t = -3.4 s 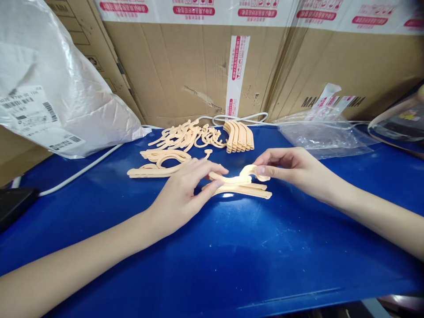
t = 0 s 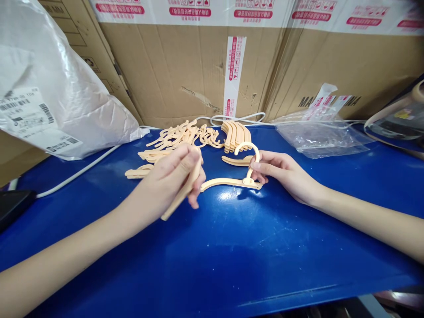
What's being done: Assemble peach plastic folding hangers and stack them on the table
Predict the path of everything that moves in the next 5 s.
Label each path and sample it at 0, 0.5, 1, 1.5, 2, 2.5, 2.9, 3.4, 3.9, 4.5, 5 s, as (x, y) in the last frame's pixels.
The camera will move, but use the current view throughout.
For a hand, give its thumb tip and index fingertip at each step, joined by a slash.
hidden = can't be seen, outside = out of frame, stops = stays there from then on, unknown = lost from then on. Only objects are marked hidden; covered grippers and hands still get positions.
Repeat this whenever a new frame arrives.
peach plastic hanger hook: (255, 152) (254, 153) (251, 158) (251, 156) (253, 153) (254, 156) (252, 157) stops
long peach hanger arm: (182, 192) (202, 187) (208, 181) (209, 188) (212, 189) (221, 186) (223, 185) (223, 184) stops
left hand: (203, 152)/(203, 172) (221, 193)/(207, 193) (212, 187)/(211, 189) (218, 191)/(213, 194) (214, 193)/(219, 192) (217, 193)/(223, 188) (217, 192)/(227, 183) (217, 191)/(228, 180) (215, 192)/(230, 181) (212, 190)/(227, 181) (210, 188)/(226, 180)
right hand: (250, 165)/(254, 174) (248, 167)/(247, 159) (247, 172)/(239, 150) (247, 174)/(239, 171) (249, 171)/(242, 166) (247, 173)/(241, 171) (246, 174)/(240, 174) (245, 175)/(240, 175) (245, 175)/(240, 177) stops

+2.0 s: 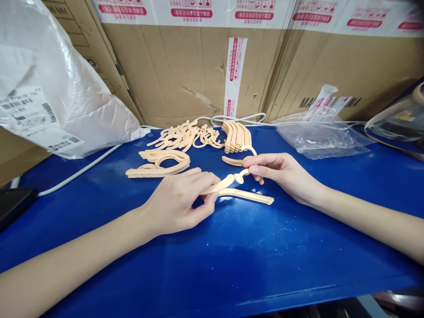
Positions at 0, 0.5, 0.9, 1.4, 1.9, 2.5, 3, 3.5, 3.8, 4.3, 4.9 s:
long peach hanger arm: (212, 188) (220, 186) (222, 185) (223, 184) (225, 185) stops
left hand: (214, 192)/(219, 192) (217, 193)/(223, 188) (217, 192)/(227, 183) (216, 191)/(227, 180) (215, 191)/(229, 180) (212, 189)/(227, 181) (210, 188)/(226, 180) stops
right hand: (248, 171)/(242, 166) (247, 173)/(241, 171) (245, 174)/(240, 174) (245, 175)/(240, 175) (244, 175)/(240, 177) (243, 174)/(240, 178) (243, 175)/(241, 178) (245, 174)/(241, 179) (245, 174)/(242, 179) (247, 174)/(244, 178) (251, 174)/(241, 176)

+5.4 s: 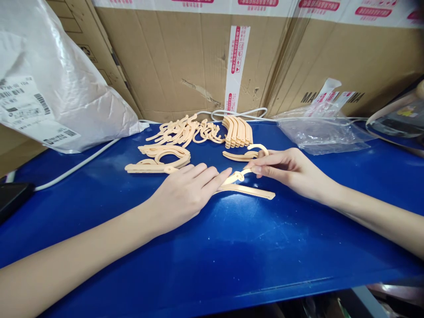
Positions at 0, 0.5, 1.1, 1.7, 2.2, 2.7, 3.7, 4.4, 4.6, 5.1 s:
peach plastic hanger hook: (262, 151) (263, 152) (258, 161) (215, 143) (218, 143) (212, 142) (219, 154) (223, 160) (221, 158) (222, 156)
long peach hanger arm: (229, 179) (230, 180) (227, 189) (185, 204) (184, 205) (184, 202) (184, 207) stops
long peach hanger arm: (242, 189) (242, 189) (242, 189) (236, 190) (233, 193) (240, 190) (241, 190) (240, 190) (239, 191) (235, 188)
left hand: (212, 184)/(229, 171) (210, 184)/(230, 172) (225, 193)/(227, 182) (221, 181)/(210, 177) (223, 183)/(212, 181) (215, 162)/(215, 178) (221, 176)/(226, 176) (221, 184)/(229, 183) (221, 181)/(228, 182) (222, 178)/(230, 177)
right hand: (252, 170)/(245, 173) (255, 174)/(245, 175) (247, 183)/(239, 185) (248, 192)/(236, 183) (244, 188)/(240, 189) (247, 185)/(247, 191) (243, 196)/(241, 194) (243, 195)/(244, 194) (243, 198)/(242, 194) (243, 193)/(237, 187)

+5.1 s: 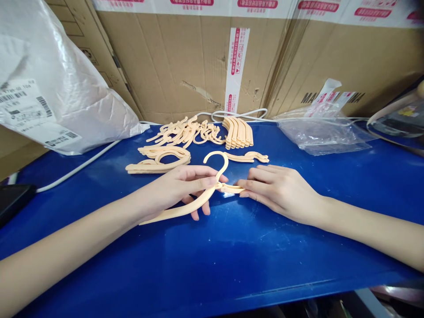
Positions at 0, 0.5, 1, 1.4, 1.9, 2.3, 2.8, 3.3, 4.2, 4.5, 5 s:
peach plastic hanger hook: (223, 157) (225, 160) (223, 158) (221, 156) (220, 155) (220, 157) (225, 163) (227, 163) (230, 166) (230, 172) (233, 173)
long peach hanger arm: (184, 210) (183, 212) (184, 212) (184, 211) (184, 209) (183, 209) (185, 209) (185, 210) (193, 211) (199, 213) (218, 208)
long peach hanger arm: (235, 189) (236, 191) (235, 194) (235, 194) (235, 192) (235, 192) (245, 193) (249, 186) (239, 173) (238, 179) (241, 178)
left hand: (222, 180)/(230, 178) (225, 182)/(231, 183) (225, 183)/(225, 188) (226, 181)/(226, 187) (224, 179)/(230, 178) (224, 181)/(229, 187) (224, 186)/(227, 194) (223, 188)/(227, 194) (227, 190)/(226, 200) (230, 199)/(230, 204) (230, 219)/(236, 200)
right hand: (243, 194)/(238, 188) (242, 196)/(239, 190) (243, 199)/(239, 192) (243, 200)/(243, 196) (244, 198)/(241, 195) (242, 197)/(237, 197) (241, 202)/(241, 193) (247, 216)/(233, 205) (243, 207)/(226, 183) (243, 206)/(233, 192) (241, 210)/(239, 197)

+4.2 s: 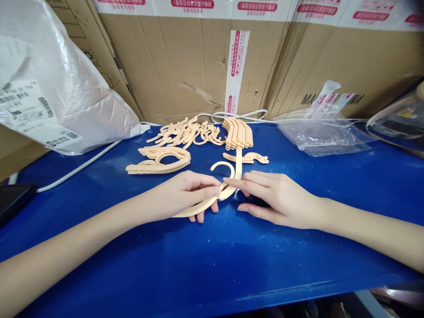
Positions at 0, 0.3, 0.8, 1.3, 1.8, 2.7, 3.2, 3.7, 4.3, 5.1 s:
peach plastic hanger hook: (229, 167) (229, 172) (232, 174) (235, 166) (238, 181) stops
long peach hanger arm: (192, 211) (198, 214) (217, 209) (228, 212) (240, 202) (245, 192) (247, 193) (249, 194) (239, 192) (239, 192)
long peach hanger arm: (238, 173) (237, 179) (240, 179) (243, 166) (234, 169) (246, 170) stops
short notched peach hanger extension: (246, 160) (246, 160) (246, 160) (246, 160) (246, 160) (246, 160) (242, 162) (244, 164) (233, 176) (229, 203)
left hand: (226, 191)/(226, 200) (229, 200)/(229, 205) (229, 219)/(235, 201) (226, 220)/(235, 203) (226, 206)/(232, 199) (217, 190)/(225, 187) (219, 192)/(222, 191) (219, 192)/(223, 192) (217, 186)/(215, 187) (227, 212)/(231, 200)
right hand: (242, 208)/(225, 184) (242, 207)/(232, 193) (240, 210)/(238, 198) (248, 185)/(250, 191) (258, 177)/(249, 183) (254, 158)/(250, 150) (257, 158)/(251, 156) (265, 150)/(256, 147) (266, 186)/(255, 192) (251, 219)/(241, 216)

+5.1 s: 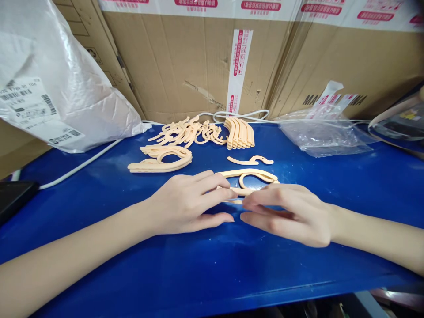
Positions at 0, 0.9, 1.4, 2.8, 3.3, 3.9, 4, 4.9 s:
peach plastic hanger hook: (242, 180) (241, 179) (238, 179) (251, 168) (251, 170) (253, 169) (253, 169) (256, 168)
long peach hanger arm: (242, 192) (233, 191) (236, 207) (240, 194) (242, 197) (242, 195) stops
long peach hanger arm: (248, 171) (247, 169) (246, 168) (258, 160) (257, 161) (260, 158) (260, 158) (263, 156)
short notched peach hanger extension: (234, 201) (228, 175) (221, 173) (224, 187) (234, 191) (230, 189) stops
left hand: (230, 211)/(233, 199) (213, 186)/(217, 183) (212, 181)/(216, 176) (215, 186)/(225, 184) (231, 203)/(234, 192) (226, 192)/(221, 200) stops
right hand: (254, 218)/(244, 215) (242, 199)/(239, 190) (246, 209)/(244, 204) (246, 201)/(243, 194) (246, 202)/(245, 197) (245, 200)/(242, 193) (245, 199)/(244, 194) (246, 197)/(240, 189)

